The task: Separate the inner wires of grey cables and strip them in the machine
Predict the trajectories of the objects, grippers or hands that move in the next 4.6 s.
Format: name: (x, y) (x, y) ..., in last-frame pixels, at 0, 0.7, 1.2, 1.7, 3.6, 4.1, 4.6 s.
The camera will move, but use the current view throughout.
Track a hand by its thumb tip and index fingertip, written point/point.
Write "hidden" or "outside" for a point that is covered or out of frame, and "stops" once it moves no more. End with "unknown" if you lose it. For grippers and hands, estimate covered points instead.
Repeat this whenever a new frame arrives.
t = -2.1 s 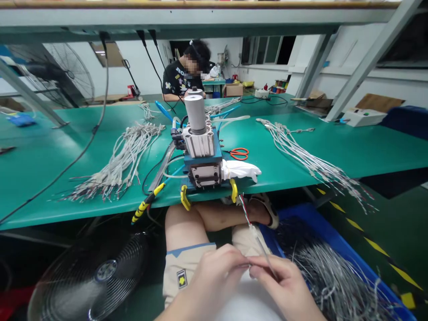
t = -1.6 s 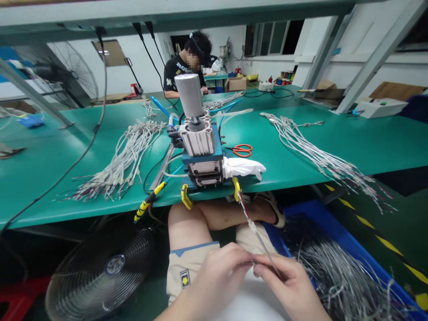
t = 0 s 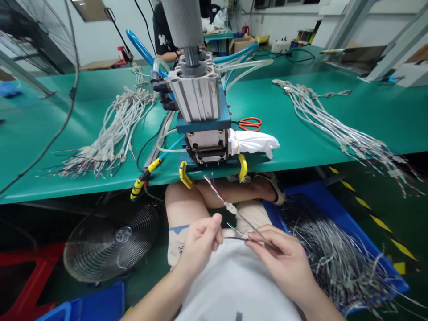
grey cable with coloured inner wires: (257, 233) (259, 234) (253, 239) (264, 244) hidden hidden (197, 235)
left hand: (219, 213)/(222, 243) (226, 241)/(235, 231) (226, 240)/(231, 234) (232, 240)/(232, 252) unknown
right hand: (249, 242)/(247, 242) (249, 245)/(243, 242) (250, 246)/(241, 240) (253, 258)/(244, 255) unknown

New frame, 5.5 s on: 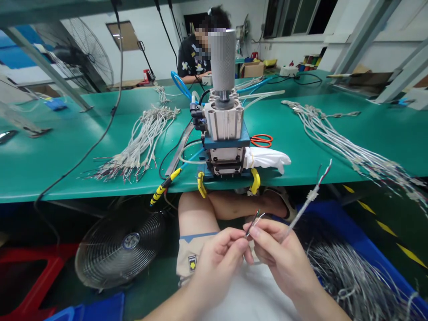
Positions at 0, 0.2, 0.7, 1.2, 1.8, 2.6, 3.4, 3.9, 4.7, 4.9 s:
grey cable with coloured inner wires: (292, 226) (292, 232) (297, 229) (292, 226) (299, 226) (305, 233) (294, 223) stops
left hand: (248, 238)/(251, 245) (249, 237)/(252, 234) (241, 236)/(244, 242) (250, 225)/(248, 229) (250, 229)/(250, 233) (252, 236)/(251, 246) (247, 230)/(248, 242) (249, 232)/(250, 238) (248, 229)/(242, 235) (247, 228)/(241, 234)
right hand: (250, 228)/(246, 233) (249, 231)/(251, 239) (258, 222)/(259, 232) (250, 222)/(247, 225) (257, 215)/(251, 220) (256, 225)/(258, 242) (255, 221)/(248, 225) (253, 223)/(252, 235) (249, 224)/(243, 224) (247, 225)/(241, 226)

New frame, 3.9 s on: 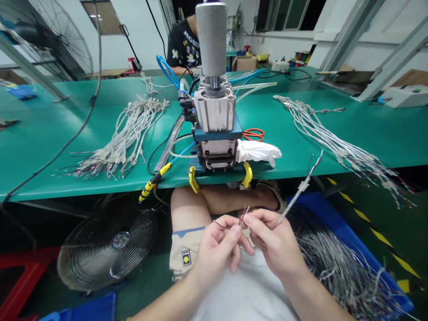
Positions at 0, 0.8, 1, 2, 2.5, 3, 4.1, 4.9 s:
grey cable with coloured inner wires: (282, 217) (282, 216) (283, 215) (278, 216) (278, 218) (283, 216) (277, 212) (289, 207)
left hand: (241, 224)/(242, 230) (240, 221)/(234, 228) (239, 221)/(233, 227) (237, 221)/(237, 222) (236, 218)/(229, 227) (240, 221)/(239, 229) (235, 214)/(231, 225) (241, 222)/(234, 235)
right hand: (245, 215)/(244, 227) (241, 217)/(235, 217) (239, 217)/(233, 219) (239, 212)/(239, 220) (239, 220)/(237, 219) (242, 216)/(237, 218) (241, 209)/(234, 207) (243, 214)/(248, 225)

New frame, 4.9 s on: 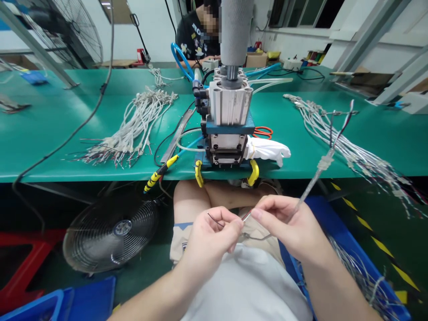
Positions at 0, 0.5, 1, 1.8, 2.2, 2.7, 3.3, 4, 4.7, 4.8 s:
grey cable with coloured inner wires: (298, 206) (282, 224) (270, 220) (282, 214) (284, 210) (280, 209) (280, 207) (282, 203) (293, 192) (290, 190)
left hand: (247, 218)/(239, 230) (248, 232)/(240, 238) (244, 234)/(240, 241) (242, 232)/(237, 239) (242, 231)/(237, 239) (243, 222)/(236, 233) (237, 217)/(233, 231) (240, 217)/(233, 229) (247, 202)/(242, 212) (247, 198)/(245, 209)
right hand: (250, 210)/(254, 221) (249, 234)/(244, 230) (248, 235)/(249, 238) (251, 230)/(253, 231) (248, 227)/(253, 232) (240, 226)/(245, 227) (242, 214)/(237, 217) (243, 208)/(241, 213) (248, 193)/(247, 199) (249, 188)/(248, 194)

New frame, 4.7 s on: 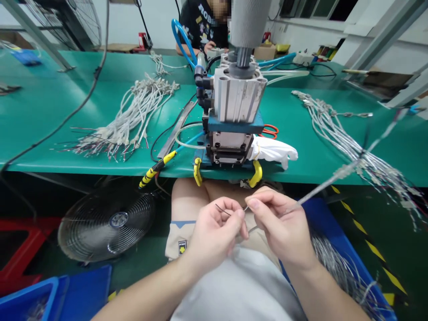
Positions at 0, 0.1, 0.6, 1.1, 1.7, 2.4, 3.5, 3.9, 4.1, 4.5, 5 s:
grey cable with coloured inner wires: (300, 202) (298, 199) (297, 195) (297, 198) (288, 189) (293, 183) (283, 186) (288, 182) (289, 182) (279, 183) (267, 183)
left hand: (248, 209)/(241, 218) (248, 204)/(245, 215) (256, 192)/(252, 203) (254, 196)/(247, 205) (236, 181)/(234, 189) (246, 197)/(242, 206) (245, 194)/(240, 205) (247, 194)/(240, 204) (246, 193)/(241, 204) (248, 192)/(246, 202) (239, 185)/(236, 195)
right hand: (250, 199)/(248, 206) (252, 193)/(249, 200) (257, 182)/(255, 188) (257, 186)/(256, 194) (257, 181)/(253, 178) (252, 189)/(252, 194) (246, 190)/(247, 195) (245, 188)/(246, 192) (245, 186)/(248, 192) (246, 181)/(250, 188) (234, 175)/(232, 181)

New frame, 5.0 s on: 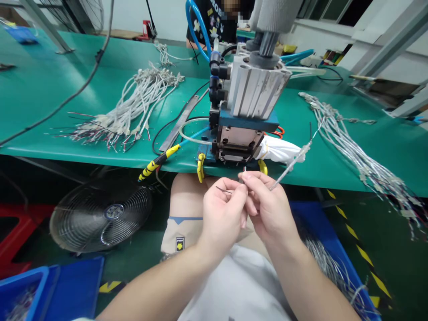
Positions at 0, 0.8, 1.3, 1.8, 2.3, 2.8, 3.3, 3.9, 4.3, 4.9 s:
grey cable with coloured inner wires: (276, 184) (279, 197) (275, 201) (274, 207) (276, 206) (274, 205) (274, 204) (277, 207) (281, 208) (296, 196)
left hand: (246, 183)/(242, 194) (228, 160)/(225, 170) (230, 159)/(229, 170) (232, 158)/(228, 172) (230, 157)/(227, 170) (230, 156)/(227, 170) (230, 159)/(229, 171) (229, 159)/(227, 169) (230, 164)/(225, 173) (249, 206)/(240, 217)
right hand: (242, 173)/(239, 179) (247, 186)/(242, 189) (245, 191)/(241, 193) (247, 194)/(242, 196) (247, 194)/(243, 196) (246, 194)/(242, 196) (246, 193)/(241, 196) (247, 195)/(242, 197) (250, 195)/(245, 198) (258, 184)/(257, 190)

